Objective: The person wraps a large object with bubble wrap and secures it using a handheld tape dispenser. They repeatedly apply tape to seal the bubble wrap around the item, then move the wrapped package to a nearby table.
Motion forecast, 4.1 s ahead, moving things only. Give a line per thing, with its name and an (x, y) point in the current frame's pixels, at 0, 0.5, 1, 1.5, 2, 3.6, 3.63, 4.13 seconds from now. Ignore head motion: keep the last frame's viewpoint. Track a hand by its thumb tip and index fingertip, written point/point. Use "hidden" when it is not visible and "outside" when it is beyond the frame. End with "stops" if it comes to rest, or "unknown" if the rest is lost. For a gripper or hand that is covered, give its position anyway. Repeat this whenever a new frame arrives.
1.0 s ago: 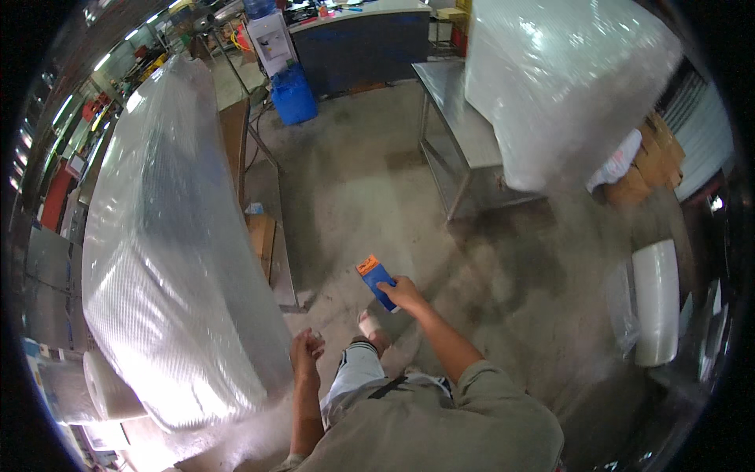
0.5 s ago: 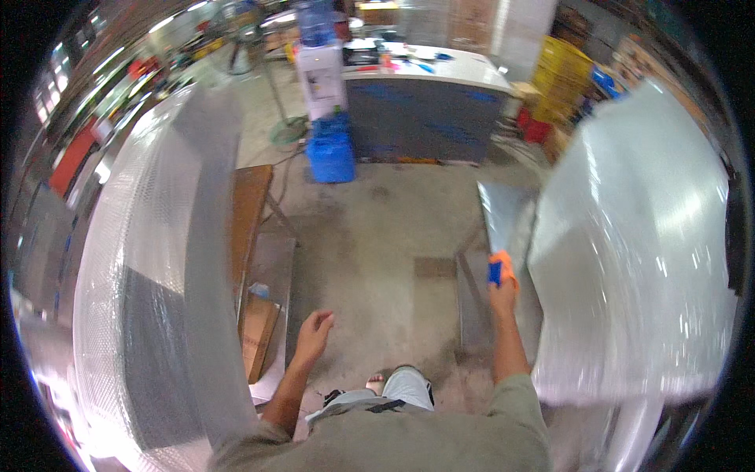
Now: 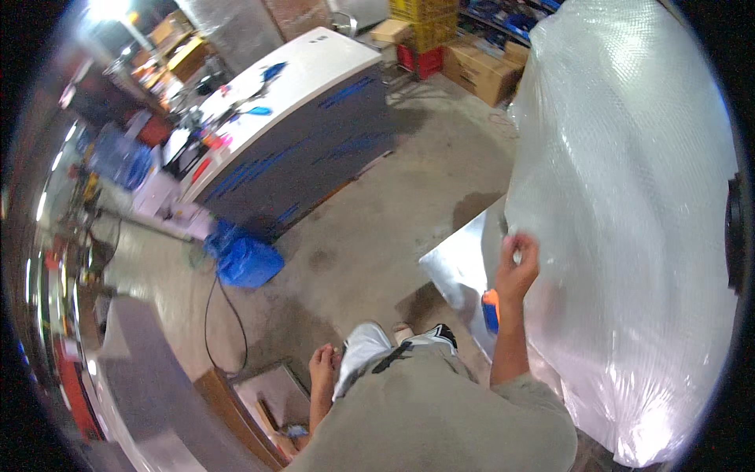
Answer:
flat tan cardboard box: (390, 31) (390, 31) (390, 31) (395, 41) (408, 45) (444, 47) (443, 46) hidden
small metal stool: (392, 57) (392, 57) (392, 57) (383, 59) (398, 65) (439, 64) (438, 63) hidden
left hand: (327, 346)/(331, 346) (328, 114)/(328, 120) (369, 39)/(364, 41) (349, 55)/(332, 52) (351, 54)/(335, 49) (358, 55)/(342, 53) (358, 56)/(342, 55) (339, 35)/(325, 37)
right hand: (506, 240)/(517, 236) outside outside (411, 54)/(401, 59) (423, 57)/(415, 59) (452, 63)/(456, 69) (450, 64)/(455, 70) (428, 47)/(432, 54)

